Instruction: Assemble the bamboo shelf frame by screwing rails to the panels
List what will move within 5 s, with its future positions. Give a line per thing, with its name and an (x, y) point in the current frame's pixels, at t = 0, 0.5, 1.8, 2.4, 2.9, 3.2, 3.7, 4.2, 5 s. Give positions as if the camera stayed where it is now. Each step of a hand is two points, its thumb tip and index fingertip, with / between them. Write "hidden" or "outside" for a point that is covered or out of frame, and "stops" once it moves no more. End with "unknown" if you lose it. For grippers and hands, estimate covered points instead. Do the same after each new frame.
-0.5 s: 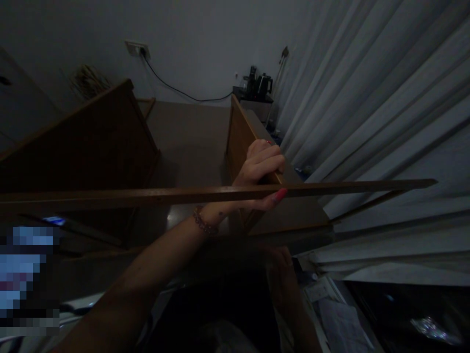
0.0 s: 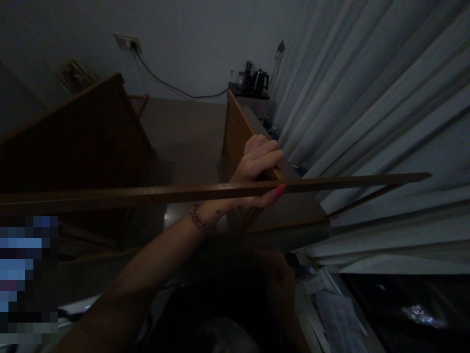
right hand: (267, 259)/(253, 255) (261, 256)/(253, 262) (255, 253)/(245, 253) (254, 258)/(244, 248) (252, 258)/(241, 251) (246, 260)/(238, 248) (250, 259)/(242, 258) (249, 254)/(254, 267) (239, 262)/(238, 263)

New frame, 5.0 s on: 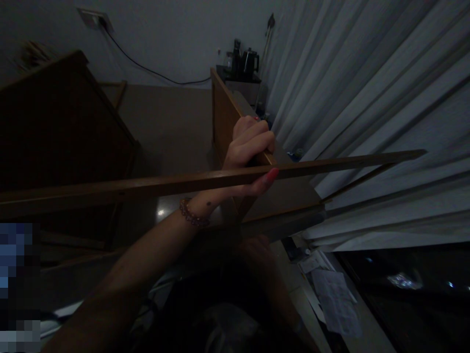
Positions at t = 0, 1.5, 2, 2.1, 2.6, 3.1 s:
bamboo shelf panel: (227, 127) (233, 125) (233, 125) (233, 124) (238, 123) (239, 122)
left hand: (281, 171)/(264, 165) (283, 177)/(266, 164) (283, 170)/(265, 166) (283, 173)/(264, 166) (278, 182)/(263, 167) (278, 174)/(265, 163)
right hand: (236, 252)/(234, 253) (249, 247)/(241, 241) (248, 250)/(238, 244) (247, 252)/(239, 241) (246, 249)/(238, 237) (239, 250)/(231, 248)

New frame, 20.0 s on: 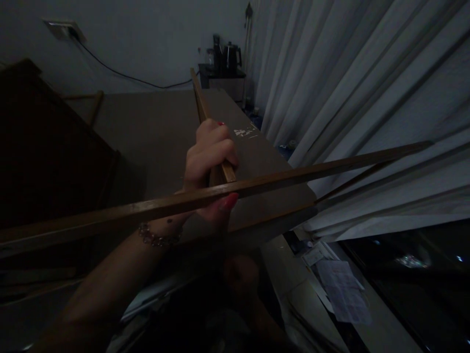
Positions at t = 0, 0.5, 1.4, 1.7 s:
bamboo shelf panel: hidden (199, 125) (188, 125) (186, 125)
right hand: (232, 259)/(229, 274) (242, 271)/(239, 284) (262, 233)/(270, 267) (268, 231)/(278, 267)

